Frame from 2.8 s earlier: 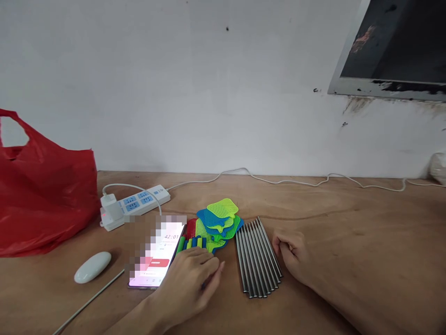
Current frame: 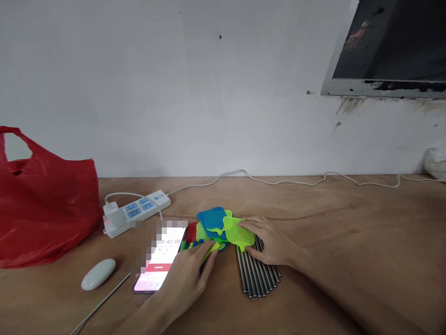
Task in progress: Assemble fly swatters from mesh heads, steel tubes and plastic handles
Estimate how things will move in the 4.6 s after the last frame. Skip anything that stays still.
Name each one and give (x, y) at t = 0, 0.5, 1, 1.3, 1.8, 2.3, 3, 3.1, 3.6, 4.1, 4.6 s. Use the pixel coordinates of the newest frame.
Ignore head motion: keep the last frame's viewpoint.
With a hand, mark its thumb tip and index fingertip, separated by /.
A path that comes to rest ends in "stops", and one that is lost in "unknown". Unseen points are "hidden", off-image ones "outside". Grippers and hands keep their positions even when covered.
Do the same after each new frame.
lime mesh swatter head: (238, 232) (246, 224) (250, 228) (263, 213) (261, 225) stops
lime plastic handle: (210, 251) (212, 256) (212, 253) (214, 254) (214, 258) (214, 259) (215, 260) (215, 260) stops
steel tube: (275, 263) (275, 263) (275, 263) (275, 263) (275, 263) (271, 265) (260, 261) (258, 261) (251, 245) (239, 250) (239, 249)
left hand: (215, 252)/(219, 251) (221, 256)/(226, 252) (218, 255)/(221, 256) (218, 257)/(218, 256) (220, 260)/(218, 265) (219, 261)/(218, 265) (219, 263)/(219, 265) (219, 263)/(219, 265) stops
right hand: (247, 248)/(237, 226) (262, 229)/(250, 226) (269, 234)/(255, 231) (276, 223)/(262, 220) (274, 232)/(272, 236) (275, 255)/(281, 264) unknown

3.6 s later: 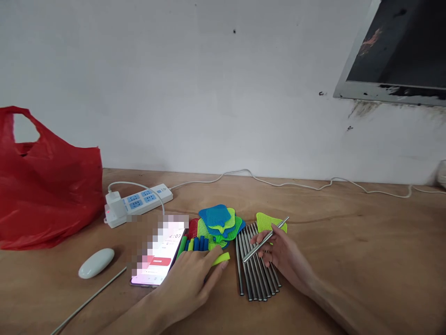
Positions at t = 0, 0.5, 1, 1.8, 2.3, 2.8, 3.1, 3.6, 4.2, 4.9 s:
lime plastic handle: (219, 260) (219, 260) (219, 260) (216, 270) (214, 269) stops
steel tube: (266, 239) (260, 240) (253, 243) (245, 253) (243, 252) (242, 253) (241, 252) (240, 249) (240, 249) (237, 247)
right hand: (269, 224)/(262, 240) (266, 234)/(263, 237) (267, 234)/(264, 241) (256, 246)/(254, 251) (276, 238)/(268, 213) (276, 249)/(263, 218) (274, 234)/(274, 204) (267, 238)/(279, 209) (271, 236)/(286, 208) (271, 238)/(281, 214)

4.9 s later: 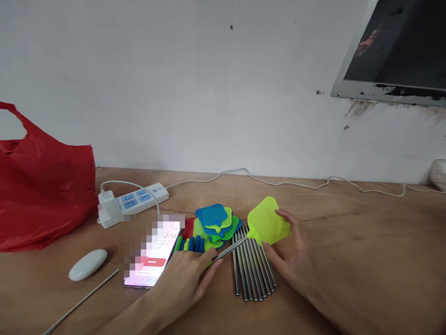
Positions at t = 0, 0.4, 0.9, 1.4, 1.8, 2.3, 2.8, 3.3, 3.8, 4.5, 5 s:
lime mesh swatter head: (269, 221) (271, 221) (283, 229) (288, 232) (300, 218) (301, 217) (305, 213) (289, 225) (292, 226) (270, 200) (263, 210)
lime plastic handle: (209, 266) (209, 266) (212, 280) (213, 283) (210, 280) (211, 275) (215, 266) (214, 270) (214, 277) (311, 299) (306, 282)
steel tube: (231, 248) (232, 249) (238, 261) (241, 264) (251, 253) (252, 250) (255, 243) (246, 252) (248, 254) (287, 242) (279, 236)
left hand: (217, 261)/(213, 268) (219, 261)/(215, 270) (225, 272)/(218, 289) (228, 275)/(217, 294) (226, 272)/(214, 292) (224, 270)/(215, 285) (220, 266)/(218, 277) (223, 269)/(217, 283) (229, 273)/(221, 293) (224, 276)/(220, 294) (219, 268)/(218, 282)
right hand: (268, 238)/(278, 213) (293, 229)/(295, 212) (257, 250)/(254, 256) (259, 247)/(256, 254) (273, 232)/(275, 236) (284, 224)/(277, 237) (290, 219)/(290, 224) (268, 239)/(278, 270) (265, 241)/(254, 251) (272, 225)/(276, 230) (280, 234)/(276, 224)

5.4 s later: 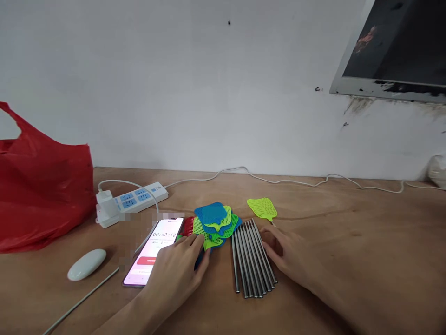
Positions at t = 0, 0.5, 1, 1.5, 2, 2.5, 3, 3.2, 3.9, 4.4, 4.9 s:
steel tube: (264, 251) (267, 250) (265, 240) (282, 230) (269, 234) (266, 248) (270, 239) (278, 240) (277, 243) (282, 256) (287, 248)
blue plastic handle: (199, 259) (201, 265) (203, 266) (219, 256) (221, 263) (224, 267) (232, 269) (248, 280) (255, 297) (287, 306) (315, 305)
blue mesh swatter head: (210, 213) (210, 213) (210, 213) (210, 213) (210, 213) (210, 213) (210, 213) (211, 213) (212, 225) (217, 229) (219, 240)
left hand: (204, 248)/(199, 257) (204, 256)/(199, 269) (202, 261)/(201, 269) (216, 265)/(225, 245) (218, 267)/(229, 262) (226, 267)/(231, 269) (215, 250)/(226, 234) (219, 249)/(218, 222) (213, 250)/(218, 233) (213, 249)/(221, 240) (210, 248)/(225, 244)
right hand: (265, 244)/(260, 236) (271, 252)/(259, 238) (273, 252)/(262, 238) (279, 223)/(274, 221) (274, 224)/(265, 232) (260, 249)/(264, 250) (276, 226)/(269, 237) (279, 221)/(276, 236) (274, 222)/(273, 240) (270, 223)/(276, 247) (276, 225)/(275, 243)

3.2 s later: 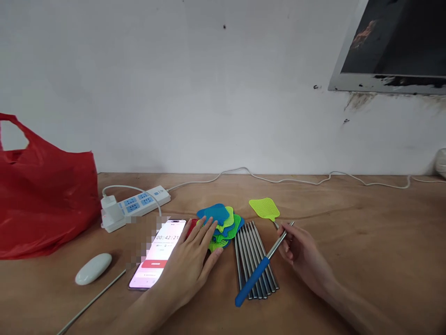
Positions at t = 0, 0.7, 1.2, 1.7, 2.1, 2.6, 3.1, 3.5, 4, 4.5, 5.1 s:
steel tube: (279, 241) (279, 244) (284, 257) (289, 248) (294, 248) (268, 273) (272, 281) (275, 279) (274, 278) (283, 267) (267, 243)
blue plastic handle: (252, 282) (260, 298) (292, 308) (319, 305) (313, 302) (315, 311) (321, 315) (323, 315) (322, 317) (311, 312) (234, 276)
blue mesh swatter head: (213, 215) (215, 227) (220, 231) (222, 242) (217, 243) (220, 245) (221, 246) (221, 243) (223, 241) (249, 215) (303, 214)
left hand: (222, 251)/(221, 224) (216, 252)/(221, 234) (217, 251)/(225, 242) (213, 250)/(228, 246) (207, 253)/(229, 245) (212, 260)/(233, 251) (216, 268)/(235, 260) (219, 262)/(230, 240) (217, 244)/(214, 218) (206, 233)/(204, 211) (224, 252)/(229, 261)
right hand: (282, 222)/(279, 236) (277, 222)/(276, 241) (273, 224)/(279, 248) (278, 226)/(278, 243) (289, 232)/(275, 230) (257, 259)/(260, 265) (252, 268)/(259, 270) (254, 262)/(260, 265) (254, 264)/(260, 266) (263, 235)/(264, 251) (278, 226)/(274, 232)

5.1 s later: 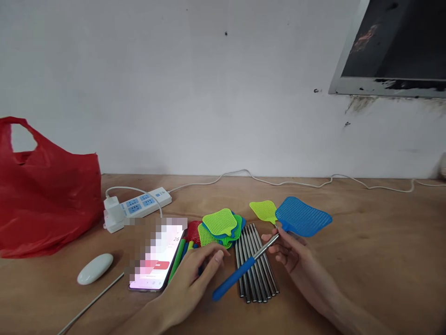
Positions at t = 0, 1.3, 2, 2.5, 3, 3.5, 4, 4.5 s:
steel tube: (266, 246) (252, 259) (261, 252) (259, 252) (258, 252) (257, 250) (252, 252) (250, 252)
blue plastic handle: (233, 278) (211, 282) stops
blue mesh swatter head: (302, 217) (303, 225) (316, 209) (306, 217) (307, 216) (303, 216) (299, 218) (296, 215)
left hand: (224, 253)/(229, 263) (235, 275)/(224, 293) (236, 272)/(227, 293) (236, 274)/(228, 292) (235, 274)/(228, 291) (234, 270)/(225, 287) (233, 275)/(225, 289) (229, 274)/(226, 283)
right hand: (277, 229)/(274, 234) (274, 241)/(277, 250) (295, 217)/(296, 222) (286, 224)/(285, 224) (286, 227)/(285, 227) (286, 225)/(282, 226) (276, 231)/(271, 233) (288, 222)/(286, 232)

